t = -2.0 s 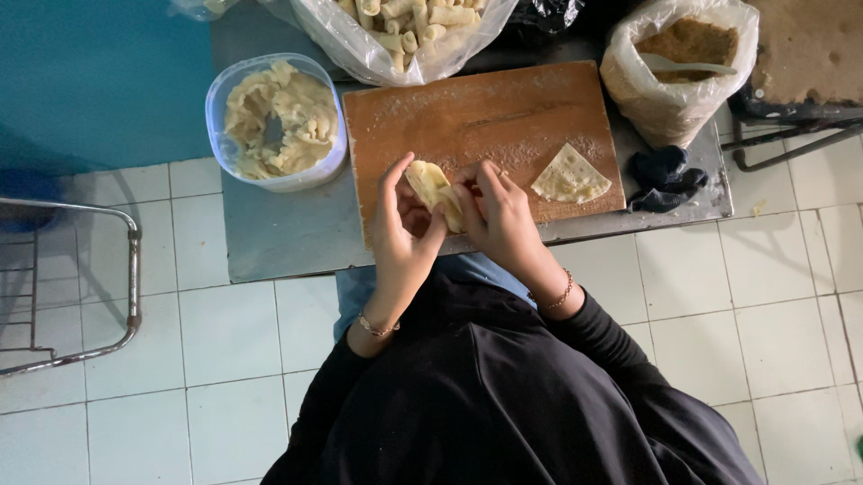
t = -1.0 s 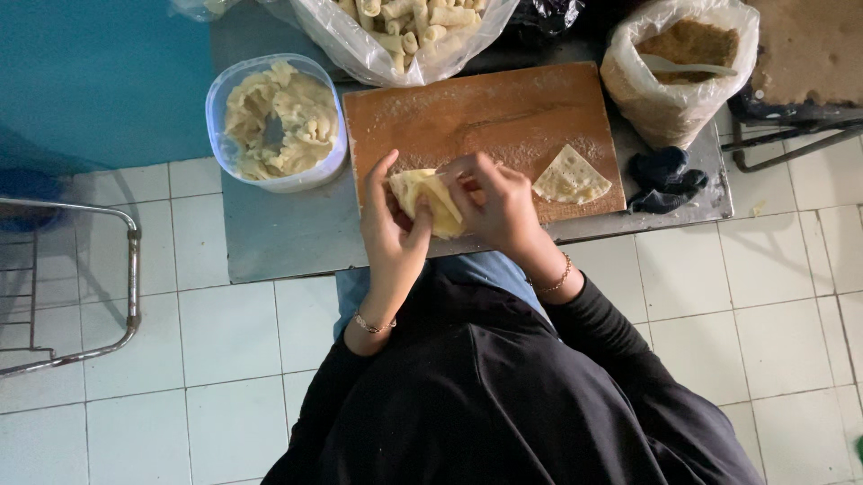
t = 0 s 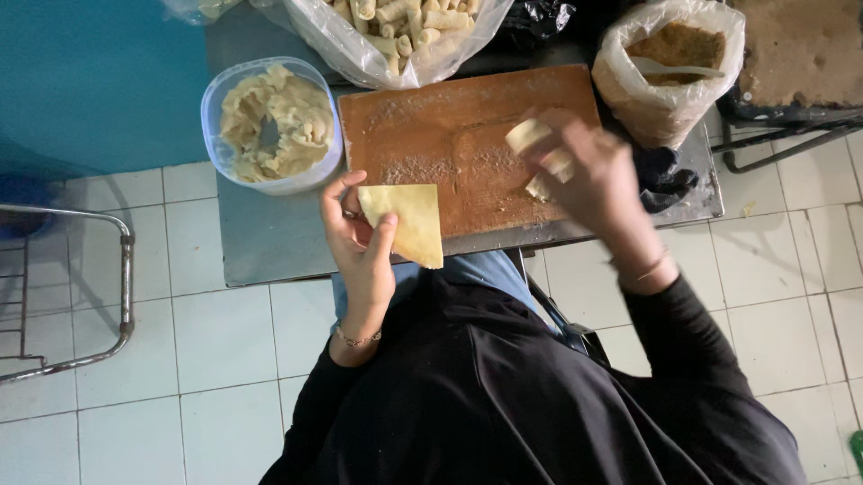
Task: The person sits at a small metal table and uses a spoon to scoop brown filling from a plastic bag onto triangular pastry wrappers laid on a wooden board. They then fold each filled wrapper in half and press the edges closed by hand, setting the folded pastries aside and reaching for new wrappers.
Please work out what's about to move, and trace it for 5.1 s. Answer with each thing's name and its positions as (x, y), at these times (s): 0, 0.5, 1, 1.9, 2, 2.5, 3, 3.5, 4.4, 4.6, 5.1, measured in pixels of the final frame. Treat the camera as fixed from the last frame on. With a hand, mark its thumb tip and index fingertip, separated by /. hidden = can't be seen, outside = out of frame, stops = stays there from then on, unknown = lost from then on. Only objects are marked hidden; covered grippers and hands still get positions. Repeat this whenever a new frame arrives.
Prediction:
stack of triangular pastry wrappers: (407, 220) (419, 210) (436, 196) (430, 202) (425, 204) (425, 214) (369, 211) (357, 212) (424, 204) (425, 206) (426, 211)
triangular pastry wrapper: (539, 148) (496, 187) stops
triangular pastry wrapper: hidden hidden hidden hidden hidden (464, 193) (556, 159) (426, 184) stops
left hand: (393, 216)/(358, 176) (410, 210)/(387, 176) (425, 215)/(421, 191) (456, 248)/(432, 219) (442, 237)/(420, 213) (405, 229)/(387, 212) (324, 227)/(303, 216) (309, 229)/(289, 218) (426, 223)/(420, 200) (425, 227)/(419, 201) (435, 237)/(437, 228)
right hand: (528, 152)/(535, 119) (492, 219)/(496, 185) (439, 229)/(447, 200) (458, 234)/(462, 224) (456, 238)/(457, 227) (504, 172)/(493, 173) (580, 143)/(574, 138) (413, 218)/(414, 202) (432, 229)/(442, 204) (436, 234)/(444, 213) (448, 223)/(452, 220)

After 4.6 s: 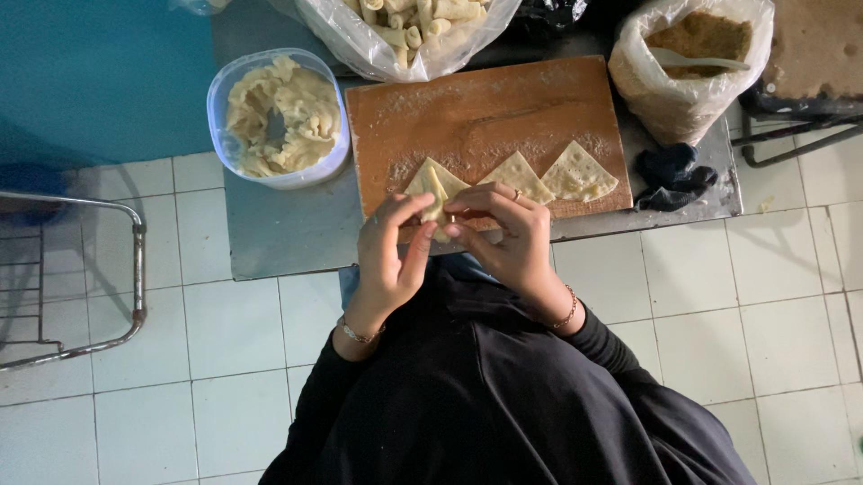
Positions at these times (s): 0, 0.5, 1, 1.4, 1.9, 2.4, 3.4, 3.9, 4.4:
stack of triangular pastry wrappers: (434, 199) (436, 205) (437, 209) (440, 211) (442, 203) (440, 209) (414, 202) (440, 197) (439, 206)
left hand: (435, 222)/(428, 195) (444, 232)/(447, 223) (446, 239)/(447, 233) (446, 239)/(442, 233) (444, 234)/(438, 224) (417, 223)/(401, 212) (376, 205)/(354, 197) (422, 212)/(409, 199) (456, 239)/(431, 209)
right hand: (445, 229)/(454, 206) (458, 217)/(463, 215) (458, 221)/(462, 216) (470, 214)/(466, 210) (459, 225)/(464, 214) (476, 207)/(496, 196) (545, 110)/(553, 77) (478, 213)/(476, 191) (462, 230)/(461, 209)

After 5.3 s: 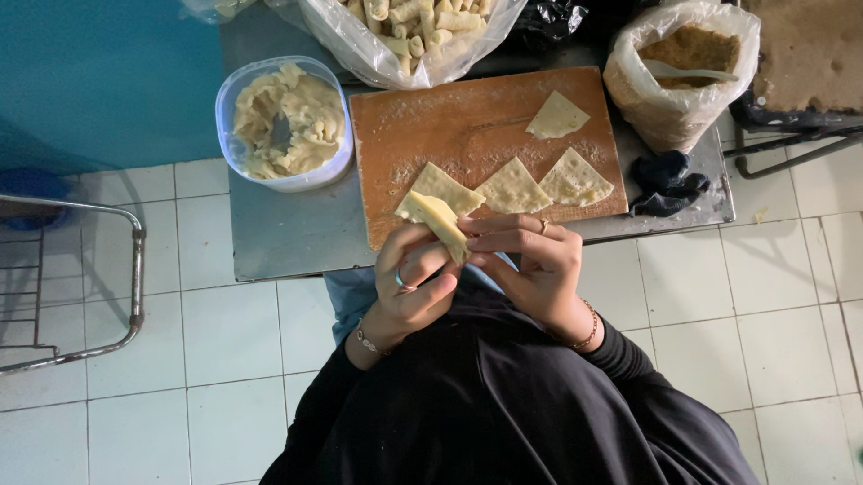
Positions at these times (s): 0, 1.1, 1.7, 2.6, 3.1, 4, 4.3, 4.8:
stack of triangular pastry wrappers: (441, 224) (443, 228) (437, 228) (374, 200) (393, 199) (430, 198) (425, 199) (448, 208)
triangular pastry wrapper: hidden hidden hidden (526, 103) (478, 126) (489, 125) stops
left hand: (463, 253)/(456, 273) (464, 254)/(469, 290) (422, 241)/(387, 220) (327, 210)/(298, 208) (351, 206)/(324, 203) (434, 217)/(425, 211) (441, 216)/(410, 200) (456, 243)/(454, 246)
right hand: (469, 254)/(475, 240) (478, 259)/(482, 246) (467, 235)/(467, 225) (522, 102)/(527, 99) (468, 111)/(474, 112) (464, 210)/(455, 198) (457, 215)/(447, 207) (475, 241)/(467, 226)

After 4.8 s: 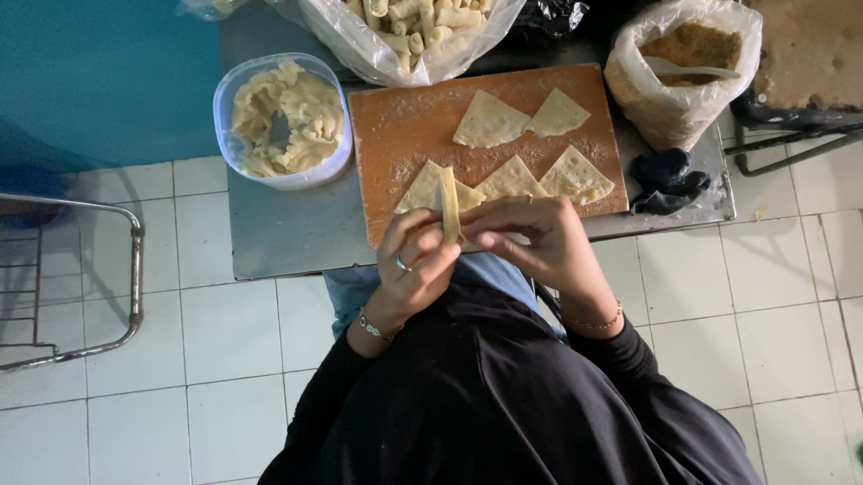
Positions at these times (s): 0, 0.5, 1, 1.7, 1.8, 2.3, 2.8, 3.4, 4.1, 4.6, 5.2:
stack of triangular pastry wrappers: (449, 206) (453, 225) (455, 227) (455, 227) (455, 227) (465, 226) (469, 236) (471, 228) (461, 222) (454, 224) (429, 210)
left hand: (457, 241)/(455, 244) (463, 267)/(453, 276) (464, 265)/(459, 271) (471, 260)/(464, 266) (470, 260)/(465, 266) (472, 277)/(462, 263) (477, 277)/(460, 267) (464, 274)/(451, 258) (453, 241)/(447, 235) (458, 235)/(432, 202) (414, 214)/(389, 201)
right hand: (476, 240)/(468, 224) (474, 273)/(471, 251) (479, 276)/(474, 254) (480, 273)/(475, 255) (481, 270)/(474, 255) (479, 276)/(476, 258) (473, 281)/(473, 265) (471, 266)/(469, 256) (467, 246)/(468, 234) (482, 242)/(476, 232) (507, 219)/(504, 216)

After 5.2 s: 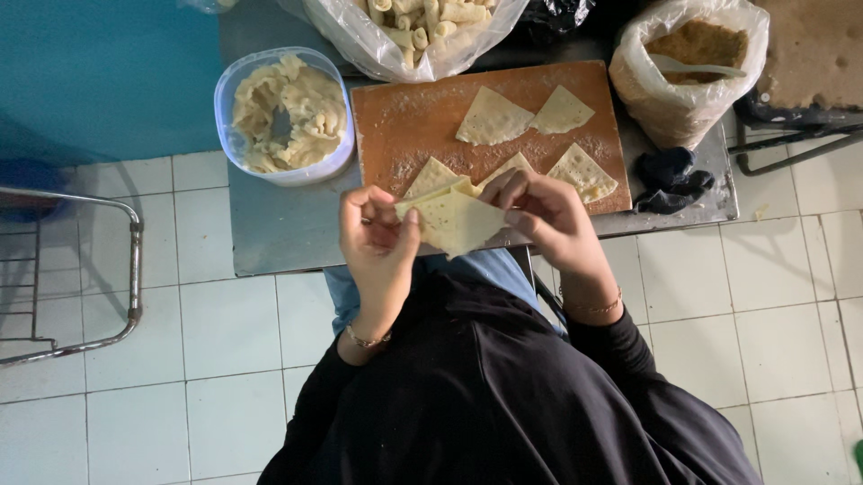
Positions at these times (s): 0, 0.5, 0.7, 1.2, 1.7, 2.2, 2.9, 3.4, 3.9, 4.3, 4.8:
stack of triangular pastry wrappers: (431, 206) (404, 228) (381, 224) (336, 233) stops
thin triangular pastry wrapper: (465, 221) (475, 219) (484, 193) (499, 203) (422, 235) (323, 227) (428, 221) (437, 228) (410, 139) (417, 126) (412, 126)
left hand: (415, 211)/(390, 199) (363, 222)/(341, 212) (338, 221)/(319, 213) (309, 237)/(304, 224) (325, 222)/(315, 222) (296, 229)/(279, 225) (418, 230)/(405, 187) (420, 218)/(415, 193) (357, 139)/(343, 108) (329, 180)/(322, 162) (319, 213)/(317, 200)
right hand: (509, 216)/(505, 213) (532, 193)/(523, 191) (554, 178)/(542, 181) (544, 179)/(531, 186) (455, 218)/(435, 218) (347, 211)/(328, 182) (441, 236)/(427, 212) (442, 223)/(440, 207) (410, 124)/(410, 113) (432, 114)/(439, 106) (427, 134)/(416, 125)

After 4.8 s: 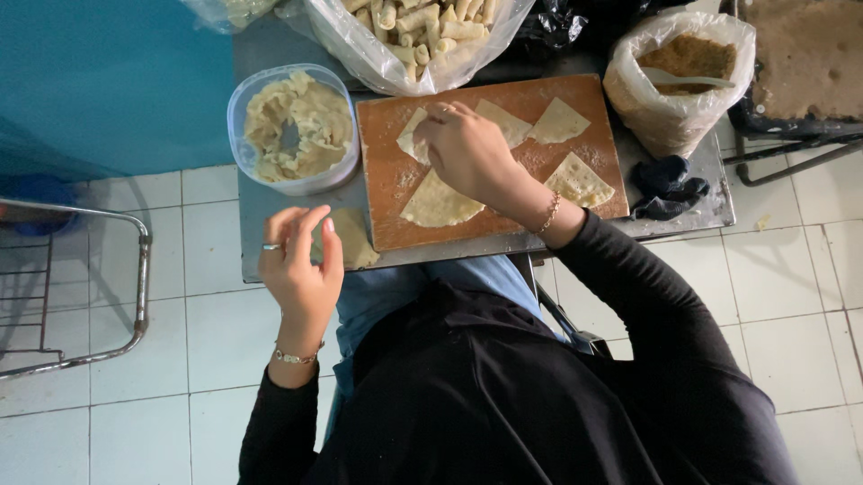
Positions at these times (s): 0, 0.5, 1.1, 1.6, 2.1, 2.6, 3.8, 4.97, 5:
stack of triangular pastry wrappers: (347, 240) (344, 240) (334, 242) (326, 237) stops
left hand: (326, 223)/(324, 210) (370, 276)/(353, 226) (352, 267)/(329, 235) (336, 254)/(317, 234) (323, 249)/(318, 238) (320, 249)/(317, 241) (338, 247)/(337, 239) (436, 178)/(431, 151) (436, 179)/(432, 151)
right hand: (431, 146)/(421, 138) (432, 148)/(399, 124) (428, 159)/(400, 128) (428, 165)/(403, 125) (422, 160)/(402, 127) (412, 149)/(412, 138) (366, 145)/(333, 126) (447, 145)/(435, 103) (449, 142)/(435, 100)

